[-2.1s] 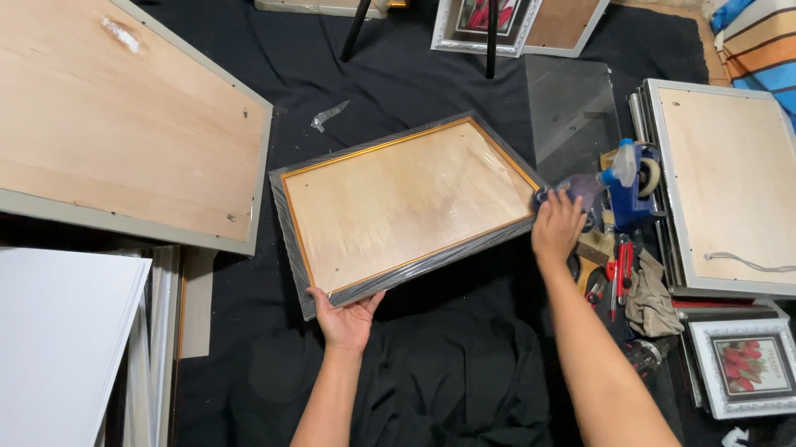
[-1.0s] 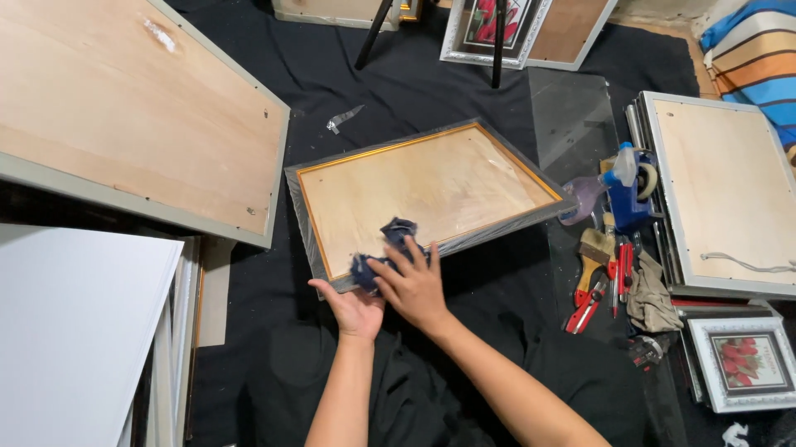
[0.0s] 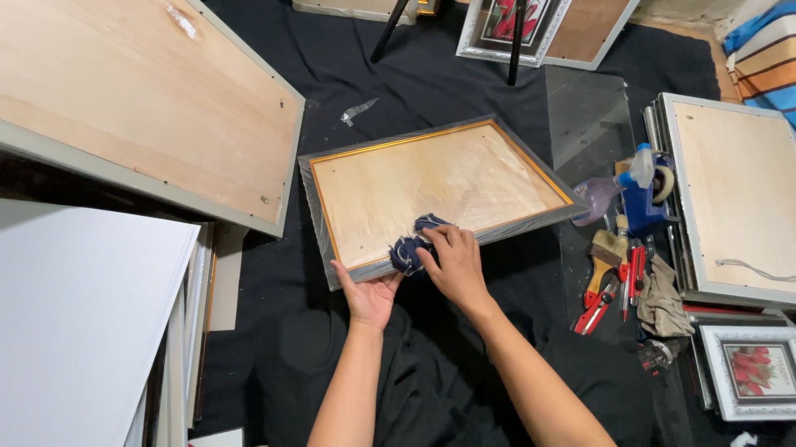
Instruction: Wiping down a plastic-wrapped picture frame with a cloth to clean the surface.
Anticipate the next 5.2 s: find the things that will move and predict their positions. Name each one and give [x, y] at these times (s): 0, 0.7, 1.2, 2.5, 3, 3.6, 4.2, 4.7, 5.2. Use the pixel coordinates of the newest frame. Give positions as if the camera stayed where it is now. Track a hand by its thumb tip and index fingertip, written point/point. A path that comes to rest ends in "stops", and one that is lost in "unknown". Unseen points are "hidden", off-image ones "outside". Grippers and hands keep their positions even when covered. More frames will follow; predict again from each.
plastic-wrapped gray picture frame with gold trim: [429, 195] [429, 198] [430, 195] [432, 192] [431, 192] [429, 191] [431, 196] [446, 199] [426, 194]
navy blue cloth: [418, 245] [436, 162] [421, 261] [517, 212] [508, 226] [379, 244] [549, 198] [562, 259] [509, 271]
left hand: [325, 255]/[368, 241] [328, 251]/[372, 246] [329, 253]/[369, 248] [317, 265]/[360, 244] [317, 264]/[363, 245] [326, 262]/[363, 247] [367, 259]/[371, 256] [340, 213]/[344, 211] [438, 242]/[438, 249]
right hand: [422, 250]/[424, 233] [482, 166]/[464, 148] [452, 294]/[440, 294] [518, 247]/[504, 218] [491, 262]/[488, 227] [384, 281]/[359, 267] [552, 218]/[539, 202] [565, 271]/[546, 256] [511, 280]/[498, 266]

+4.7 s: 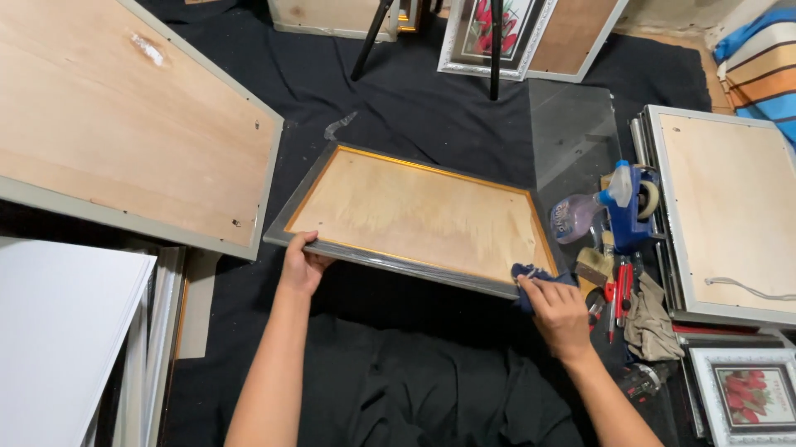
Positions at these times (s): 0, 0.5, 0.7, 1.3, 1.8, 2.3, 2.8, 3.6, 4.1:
plastic-wrapped gray picture frame with gold trim: [420, 219] [397, 215] [393, 213] [406, 218] [415, 216] [409, 217] [410, 215] [409, 220] [416, 220]
navy blue cloth: [537, 281] [480, 294] [457, 310] [531, 315] [504, 286] [536, 230] [430, 310] [488, 278] [457, 299]
left hand: [316, 233]/[321, 230] [411, 263]/[414, 269] [438, 278]/[433, 276] [408, 282]/[404, 271] [390, 276]/[392, 267] [352, 252]/[382, 249] [352, 258]/[379, 253] [352, 255]/[381, 253] [392, 271]/[423, 272]
right hand: [540, 292]/[520, 277] [483, 303]/[468, 290] [465, 343]/[447, 304] [545, 306]/[537, 302] [510, 309]/[507, 278] [529, 259]/[520, 241] [411, 354]/[404, 324] [474, 299]/[469, 282] [427, 318]/[421, 290]

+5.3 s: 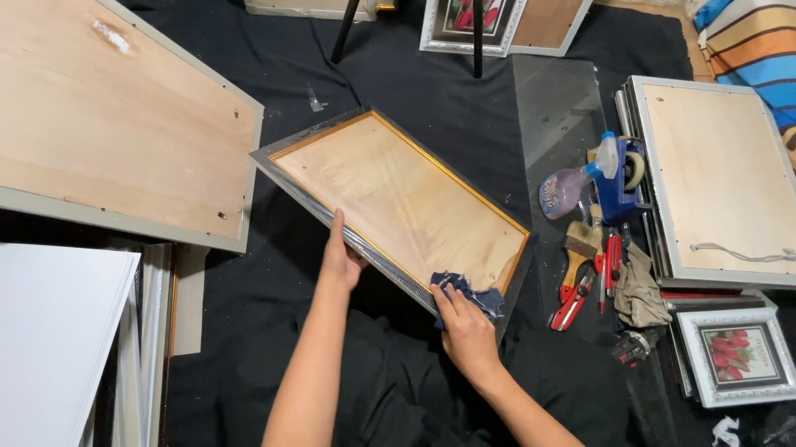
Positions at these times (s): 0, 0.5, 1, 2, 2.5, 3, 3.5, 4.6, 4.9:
plastic-wrapped gray picture frame with gold trim: [400, 209] [383, 203] [391, 211] [386, 214] [389, 212] [404, 210] [399, 213] [387, 202] [366, 196]
navy blue cloth: [470, 296] [499, 254] [393, 250] [354, 253] [512, 250] [311, 249] [452, 244] [485, 189] [456, 189]
left hand: [346, 215]/[362, 216] [354, 221]/[352, 223] [338, 255]/[376, 244] [309, 266]/[362, 239] [306, 273]/[366, 242] [331, 266]/[357, 250] [345, 261]/[365, 248] [318, 252]/[326, 243] [338, 270]/[334, 258]
right hand: [459, 328]/[435, 287] [489, 291]/[469, 256] [382, 283]/[374, 254] [353, 284]/[339, 260] [503, 261]/[499, 248] [270, 284]/[257, 256] [442, 274]/[425, 245] [483, 203]/[470, 194] [467, 214]/[453, 188]

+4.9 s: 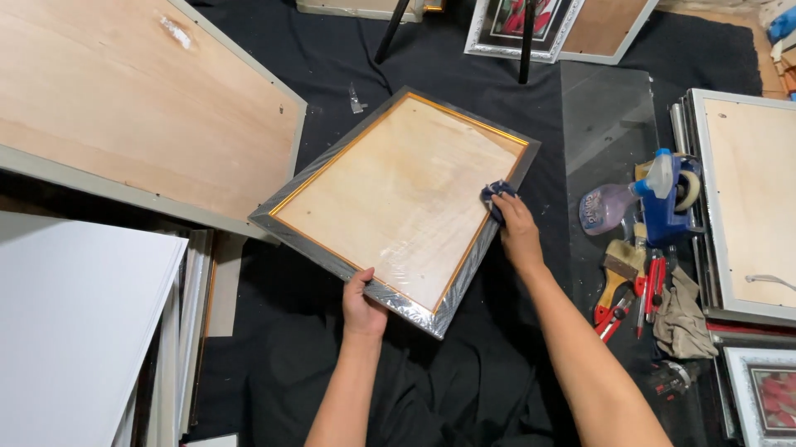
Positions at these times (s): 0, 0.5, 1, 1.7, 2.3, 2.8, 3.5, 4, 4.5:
plastic-wrapped gray picture frame with gold trim: [404, 199] [419, 208] [430, 205] [429, 207] [425, 207] [421, 211] [425, 236] [455, 221] [449, 216]
navy blue cloth: [498, 197] [523, 280] [405, 270] [499, 268] [419, 223] [417, 276] [524, 289] [501, 309] [488, 309]
left hand: [372, 270]/[368, 258] [411, 272]/[413, 257] [423, 297]/[411, 270] [371, 274]/[420, 261] [363, 283]/[403, 265] [395, 269]/[390, 260] [329, 251]/[335, 246] [350, 213]/[341, 215] [341, 247]/[331, 261]
right hand: [507, 224]/[494, 196] [526, 285]/[519, 267] [360, 283]/[369, 252] [482, 289]/[488, 268] [412, 249]/[412, 224] [411, 299]/[403, 274] [524, 250]/[510, 251] [515, 272]/[502, 268] [496, 270]/[489, 277]

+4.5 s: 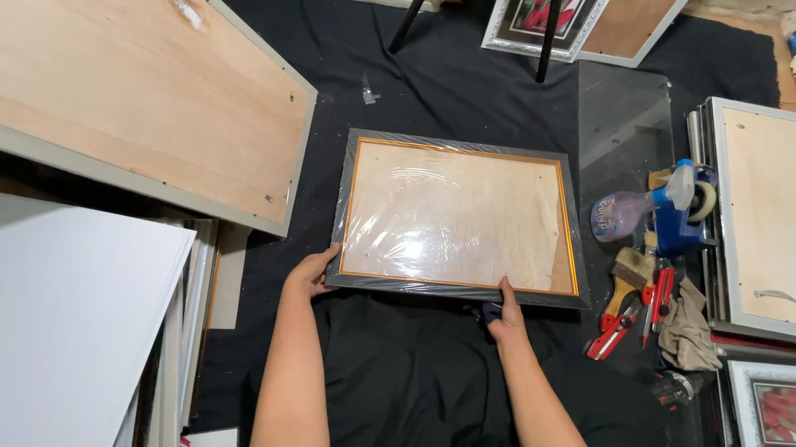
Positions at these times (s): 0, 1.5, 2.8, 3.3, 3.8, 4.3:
navy blue cloth: [490, 312] [546, 224] [392, 151] [506, 172] [412, 194] [549, 243]
left hand: [346, 242]/[334, 256] [347, 201]/[333, 188] stops
right hand: [501, 273]/[493, 279] [521, 226]/[538, 214] [376, 161]/[385, 140] [491, 184]/[498, 168] [396, 218]/[405, 194] [525, 254]/[540, 239]

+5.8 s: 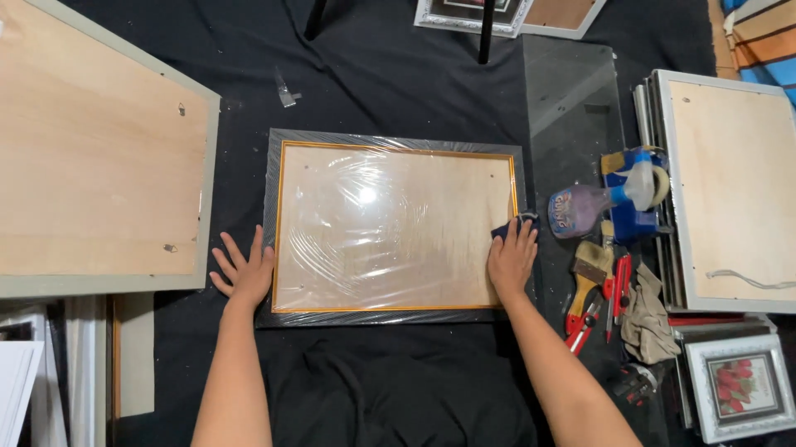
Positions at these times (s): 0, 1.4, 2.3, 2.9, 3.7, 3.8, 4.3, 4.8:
navy blue cloth: [517, 227] [286, 133] [403, 280] [334, 282] [388, 241] [324, 241] [512, 204] [279, 176]
left hand: [270, 243]/[259, 229] [256, 238]/[252, 225] [229, 246]/[240, 233] [283, 279]/[266, 262] [265, 251]/[254, 236] stops
right hand: [500, 238]/[515, 219] [272, 165]/[268, 140] [393, 319]/[383, 294] [336, 327]/[321, 302] [352, 255]/[355, 228] [301, 264]/[296, 236] [487, 217]/[496, 196] [275, 207]/[265, 182]

